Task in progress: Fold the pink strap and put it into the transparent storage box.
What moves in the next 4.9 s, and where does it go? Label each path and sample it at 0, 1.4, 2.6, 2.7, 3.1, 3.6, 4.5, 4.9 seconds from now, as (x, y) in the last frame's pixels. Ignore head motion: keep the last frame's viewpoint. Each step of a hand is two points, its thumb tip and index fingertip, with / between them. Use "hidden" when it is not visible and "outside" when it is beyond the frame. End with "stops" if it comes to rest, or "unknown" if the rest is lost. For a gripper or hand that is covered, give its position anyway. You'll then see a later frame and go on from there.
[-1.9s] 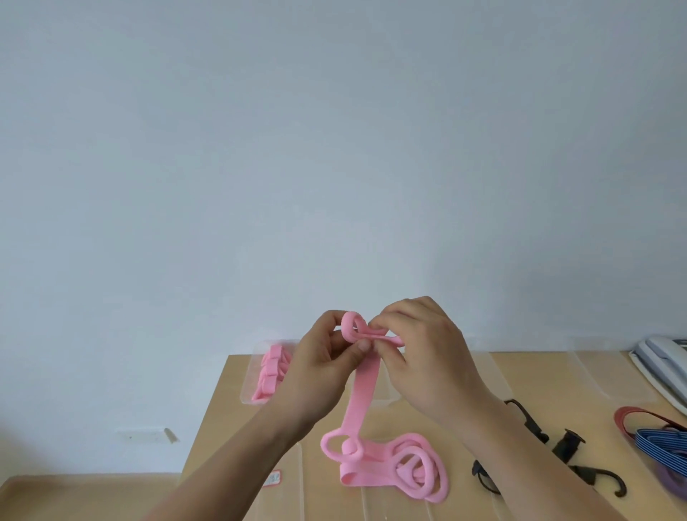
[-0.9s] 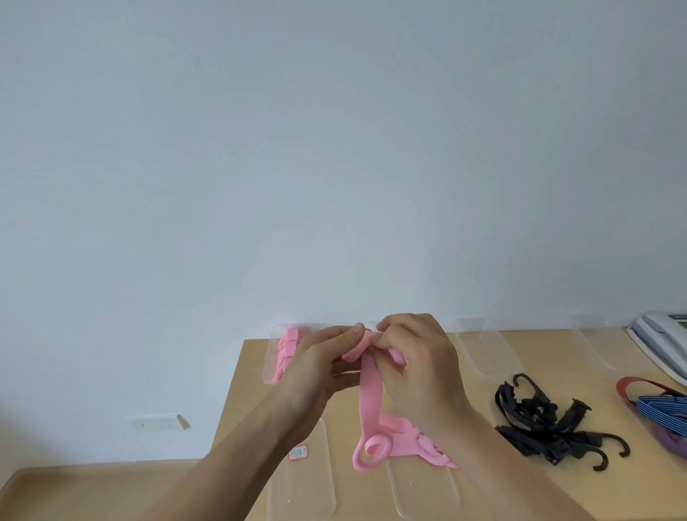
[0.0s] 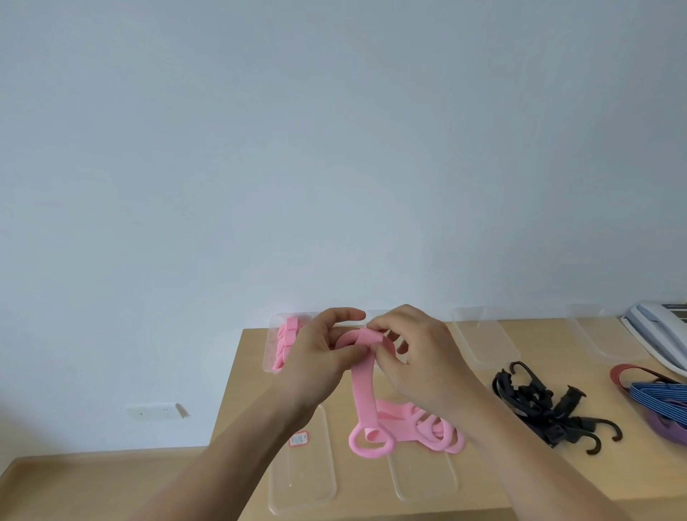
pink strap with ring handles: (363, 387) (356, 377) (365, 384) (364, 381) (364, 380) (363, 377) (375, 372) (365, 363)
left hand: (368, 347)/(362, 318) (368, 349)/(383, 336) (373, 355)/(377, 335) (369, 358)/(371, 333) (372, 347)/(373, 357) (370, 337)/(383, 353) (376, 365)/(389, 366) (370, 338)/(383, 353)
right hand: (374, 340)/(366, 332) (377, 340)/(373, 332) (384, 339)/(377, 318) (380, 342)/(372, 329) (384, 338)/(380, 329) (383, 343)/(375, 335) (385, 351)/(378, 338) (373, 352)/(368, 343)

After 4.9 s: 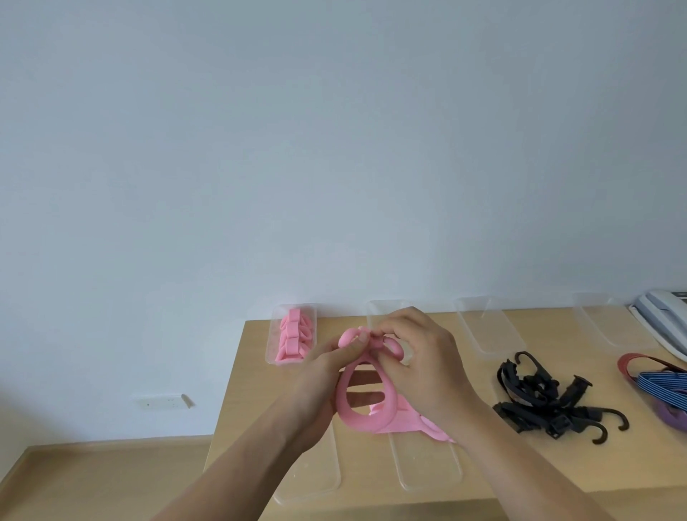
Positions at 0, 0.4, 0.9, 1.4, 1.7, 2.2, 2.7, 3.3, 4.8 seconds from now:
pink strap with ring handles: (368, 357) (359, 350) (340, 357) (334, 377) (365, 358) (398, 316) (380, 315) (389, 316) (389, 316)
pink strap with ring handles: (412, 423) (412, 423) (412, 423) (412, 423) (412, 423) (412, 423) (412, 423) (412, 423) (440, 384)
left hand: (372, 331)/(386, 346) (362, 341)/(375, 336) (345, 354)/(365, 352) (343, 375)/(352, 364) (370, 365)/(373, 348) (373, 322)/(369, 327) (370, 346)/(368, 345) (377, 346)/(366, 336) (445, 344)/(451, 349)
right hand: (376, 345)/(370, 336) (367, 343)/(363, 338) (347, 352)/(336, 340) (343, 381)/(339, 368) (367, 376)/(375, 355) (403, 325)/(403, 316) (388, 318)/(392, 316) (411, 323)/(411, 314) (516, 308)/(529, 297)

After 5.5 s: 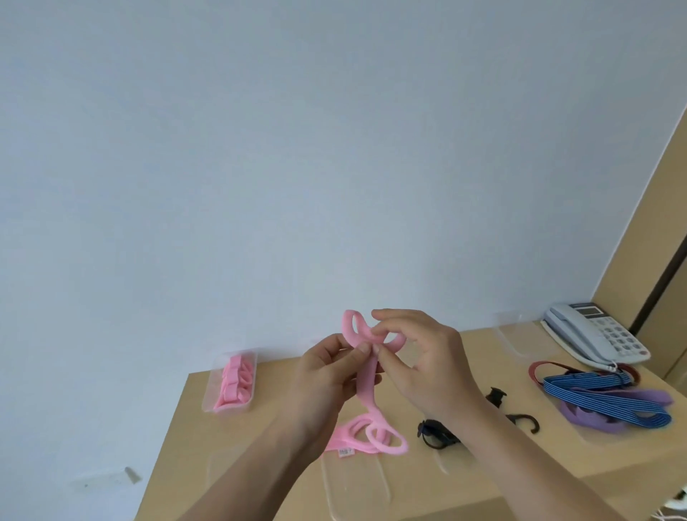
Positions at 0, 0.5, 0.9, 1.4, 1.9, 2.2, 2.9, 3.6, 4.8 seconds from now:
pink strap with ring handles: (367, 378) (371, 417) (383, 411) (376, 431) (372, 414) (379, 446) (362, 427) (367, 432) (360, 447)
left hand: (369, 346)/(377, 347) (378, 369)/(379, 366) (388, 382)/(388, 378) (380, 380)/(384, 376) (373, 378)/(378, 376) (370, 371)/(380, 390) (364, 392)/(375, 383) (371, 389)/(382, 405) (365, 399)/(374, 406)
right hand: (382, 343)/(374, 333) (391, 359)/(375, 347) (393, 382)/(378, 366) (389, 381)/(378, 371) (381, 376)/(374, 374) (381, 383)/(380, 391) (369, 385)/(362, 376) (381, 392)/(371, 386) (374, 404)/(367, 397)

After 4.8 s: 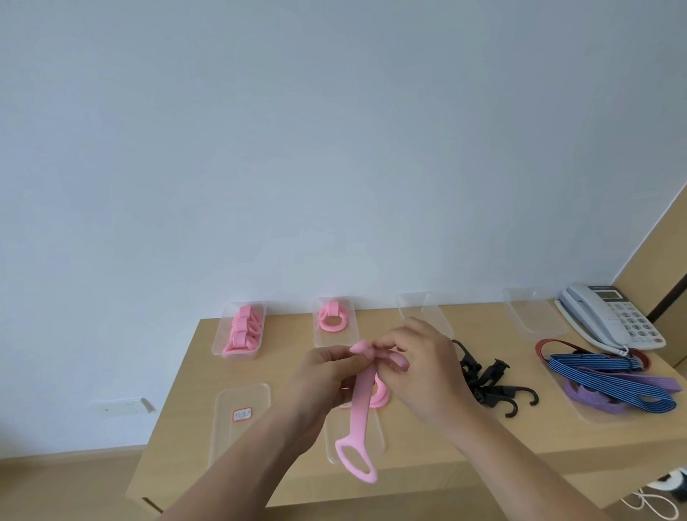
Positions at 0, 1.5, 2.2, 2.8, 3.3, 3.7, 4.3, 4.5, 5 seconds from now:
pink strap with ring handles: (362, 397) (372, 400) (367, 402) (363, 403) (364, 398) (366, 391) (371, 374) (365, 373) (337, 375)
left hand: (372, 353)/(380, 361) (378, 357)/(388, 378) (373, 371)/(385, 378) (371, 372)/(379, 385) (366, 346)/(380, 367) (368, 374)/(377, 358) (370, 347)/(386, 371) (368, 348)/(379, 370) (328, 369)/(341, 373)
right hand: (380, 359)/(374, 351) (392, 352)/(386, 348) (384, 359)/(379, 352) (382, 364)/(380, 361) (381, 371)/(367, 363) (379, 362)/(369, 344) (376, 361)/(374, 353) (377, 370)/(367, 355) (341, 370)/(332, 354)

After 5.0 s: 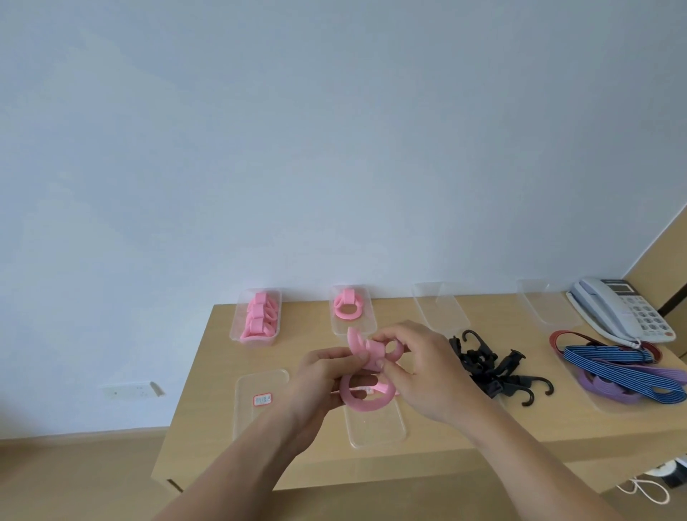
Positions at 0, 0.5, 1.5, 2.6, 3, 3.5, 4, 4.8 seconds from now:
pink strap with ring handles: (371, 362) (325, 381) (345, 344) (350, 316) stops
pink strap with ring handles: (376, 388) (376, 388) (376, 388) (376, 388) (366, 368) (365, 315) (373, 334) (480, 336)
left hand: (370, 356)/(379, 361) (312, 367)/(331, 372) (351, 316)/(360, 331) (331, 342)/(334, 331) (355, 377)/(354, 351) (376, 299)/(375, 301) (394, 288)/(410, 285) (464, 294)/(489, 291)
right hand: (381, 358)/(372, 341) (327, 384)/(321, 365) (349, 352)/(355, 341) (387, 342)/(391, 338) (388, 354)/(389, 349) (408, 256)/(399, 258) (405, 279)/(399, 273) (490, 290)/(480, 272)

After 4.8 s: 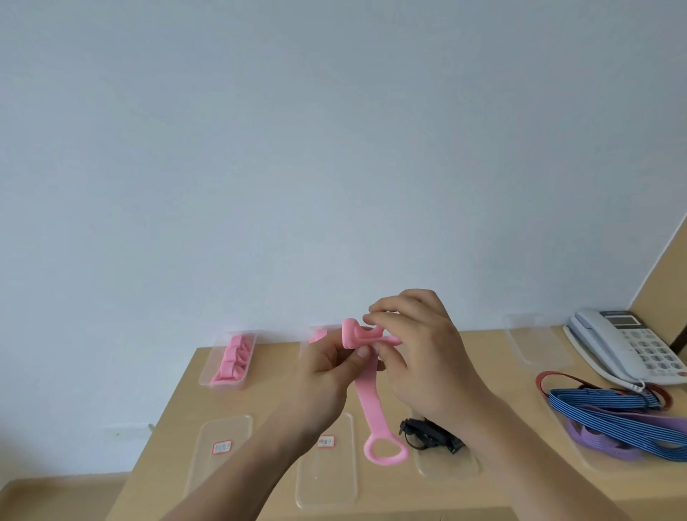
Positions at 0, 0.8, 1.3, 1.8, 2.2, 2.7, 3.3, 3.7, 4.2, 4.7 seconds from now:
pink strap with ring handles: (368, 389) (370, 411) (350, 416) (336, 434) (316, 431) (308, 418) (312, 422) (315, 432) (308, 423) (315, 419)
left hand: (361, 344)/(382, 341) (368, 360)/(383, 369) (353, 384)/(362, 385) (338, 403)/(349, 382) (322, 406)/(333, 412) (308, 385)/(323, 391) (311, 402)/(321, 381) (308, 407)/(329, 398) (298, 404)/(308, 369) (307, 390)/(311, 373)
right hand: (382, 339)/(369, 322) (376, 359)/(375, 368) (364, 370)/(348, 367) (346, 384)/(336, 381) (340, 385)/(331, 388) (323, 387)/(315, 383) (319, 391)/(310, 374) (328, 399)/(318, 385) (311, 414)/(301, 417) (323, 395)/(310, 384)

